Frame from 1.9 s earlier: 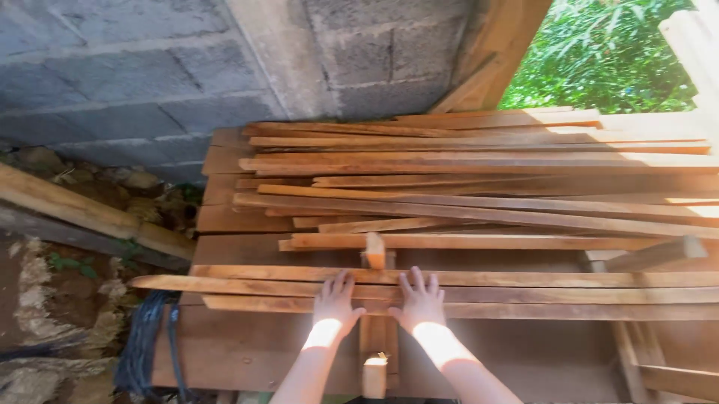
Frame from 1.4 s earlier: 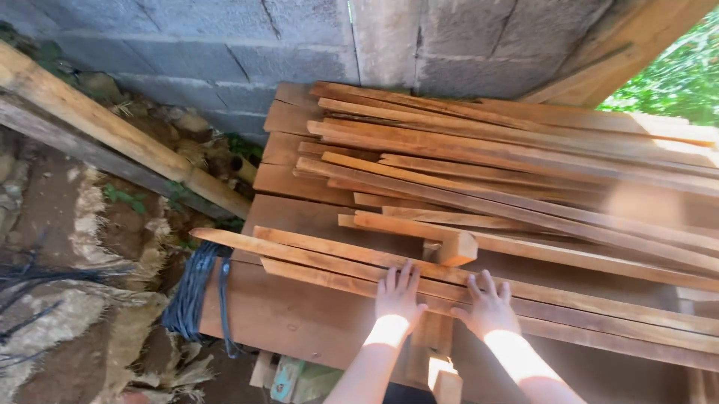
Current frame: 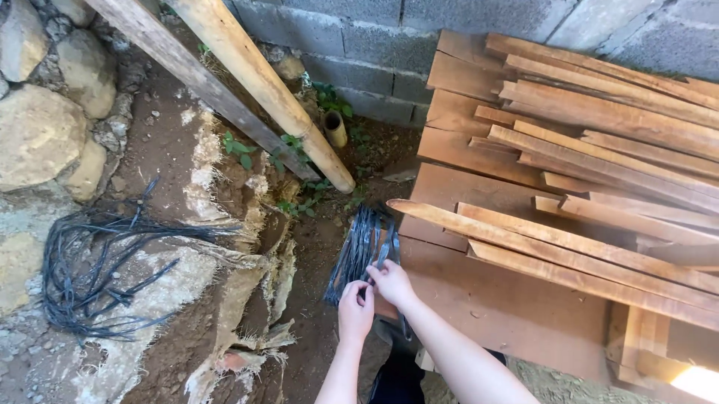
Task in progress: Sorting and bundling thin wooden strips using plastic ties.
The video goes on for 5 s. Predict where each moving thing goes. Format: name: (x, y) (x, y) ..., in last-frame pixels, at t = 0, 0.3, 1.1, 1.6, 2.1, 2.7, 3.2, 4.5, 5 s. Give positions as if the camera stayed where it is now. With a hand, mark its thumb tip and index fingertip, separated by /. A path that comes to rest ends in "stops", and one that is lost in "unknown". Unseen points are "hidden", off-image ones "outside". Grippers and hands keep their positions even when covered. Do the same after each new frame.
black plastic tie: (380, 256) (396, 283) (592, 227) (625, 242) (569, 225) (605, 277) (618, 290) (612, 248) (629, 245)
bundle of thin wooden strips: (674, 292) (674, 292) (674, 292) (674, 292) (670, 306) (685, 314) (690, 315) outside outside
left hand: (370, 292)/(371, 289) (368, 290)/(368, 283) (617, 289)/(591, 261) (630, 289)/(598, 265) (539, 289)/(560, 279) (534, 275)/(546, 272) (542, 291)/(549, 293) (642, 250)/(631, 245) (641, 271)/(640, 267)
right hand: (371, 270)/(371, 269) (390, 265)/(392, 268) (634, 249)/(621, 237) (646, 257)/(632, 244) (581, 225)/(563, 226) (570, 247)/(560, 249) (577, 244)/(577, 243) (637, 247)/(623, 225) (652, 244)/(650, 254)

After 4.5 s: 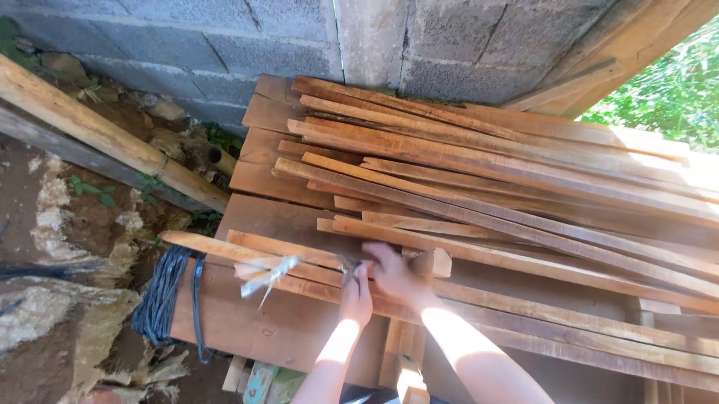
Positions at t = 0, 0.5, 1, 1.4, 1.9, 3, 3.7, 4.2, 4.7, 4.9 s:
black plastic tie: (351, 269) (349, 267) (361, 277) (362, 275) (360, 282) (371, 269) stops
left hand: (366, 270)/(373, 265) (361, 289)/(368, 286) (370, 249)/(365, 249) (370, 278)/(367, 277) (363, 279)/(360, 283) (367, 273)/(378, 269) (371, 279)/(369, 287) (371, 271)/(371, 293) stops
right hand: (375, 267)/(363, 248) (359, 265)/(360, 274) (362, 276)/(363, 284) (365, 260)/(363, 262) (369, 276)/(368, 282) (378, 246)/(376, 257) (378, 244)/(375, 257) (379, 241)/(374, 249) (376, 268)/(374, 268) (373, 264)/(369, 269)

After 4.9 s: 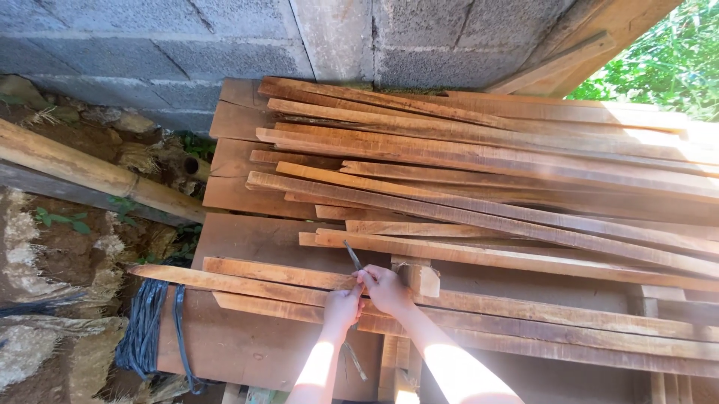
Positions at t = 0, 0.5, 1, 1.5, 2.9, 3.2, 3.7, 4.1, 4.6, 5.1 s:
black plastic tie: (359, 285) (360, 285) (358, 289) (361, 283) (360, 292) (361, 291) (359, 296) (355, 300) (355, 281) (353, 275)
left hand: (361, 283)/(362, 306) (359, 283)/(363, 307) (355, 274)/(362, 288) (355, 293)/(366, 295) (360, 299)/(366, 310) (360, 298)/(365, 310) (328, 332)/(338, 335) (338, 387)/(345, 392) (325, 231)/(316, 232) (348, 276)/(349, 274)
right hand: (359, 275)/(356, 281) (362, 260)/(357, 273) (363, 268)/(366, 274) (360, 265)/(367, 270) (363, 280)/(362, 281) (360, 270)/(357, 272) (357, 266)/(354, 273) (356, 264)/(353, 269) (351, 253)/(351, 270) (350, 261)/(351, 275)

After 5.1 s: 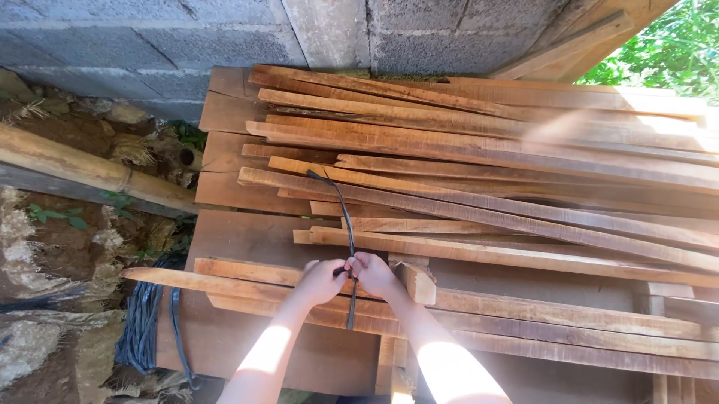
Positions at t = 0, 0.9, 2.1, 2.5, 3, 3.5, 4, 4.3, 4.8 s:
left hand: (346, 276)/(347, 273) (349, 274)/(347, 273) (349, 277)/(349, 276) (344, 269)/(341, 267) (346, 261)/(338, 267) (348, 264)/(344, 277) stops
right hand: (348, 261)/(349, 274) (357, 278)/(349, 269) (361, 280)/(353, 277) (376, 306)/(366, 296) (369, 302)/(371, 297) (369, 302)/(366, 297) (367, 296)/(364, 290) (364, 293)/(364, 293) (362, 309)/(373, 308)

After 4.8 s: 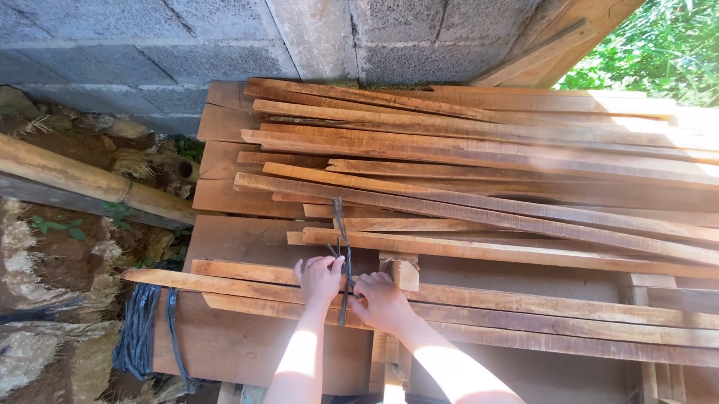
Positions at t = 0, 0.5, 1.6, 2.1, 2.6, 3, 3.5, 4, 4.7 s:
bundle of thin wooden strips: (449, 313) (449, 313) (449, 313) (449, 313) (453, 312) (458, 313) (444, 309) (468, 302) (468, 302)
left hand: (343, 258)/(336, 262) (341, 257)/(336, 268) (350, 272)/(345, 273) (350, 274)/(344, 274) (337, 312)/(345, 315) (339, 308)/(354, 306) (342, 312)/(347, 310) (321, 327)/(317, 323) (157, 349)/(151, 340)
right hand: (351, 302)/(362, 300) (353, 307)/(362, 302) (344, 261)/(345, 266) (344, 254)/(349, 256) (348, 330)/(354, 270) (351, 327)/(356, 273) (353, 327)/(353, 277) (337, 302)/(349, 247) (162, 340)/(175, 329)

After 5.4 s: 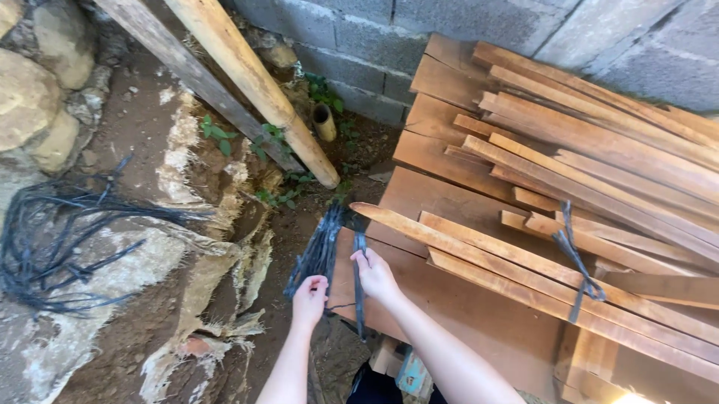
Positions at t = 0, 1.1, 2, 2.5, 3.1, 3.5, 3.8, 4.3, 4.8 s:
black plastic tie: (340, 281) (392, 277) (609, 306) (700, 344) outside outside outside outside outside
left hand: (323, 284)/(326, 280) (331, 278)/(328, 282) (618, 318)/(599, 310) (715, 373)/(695, 358) outside outside outside outside outside
right hand: (360, 256)/(354, 261) (395, 274)/(391, 275) (622, 315)/(608, 313) (704, 367)/(685, 364) outside outside outside outside outside

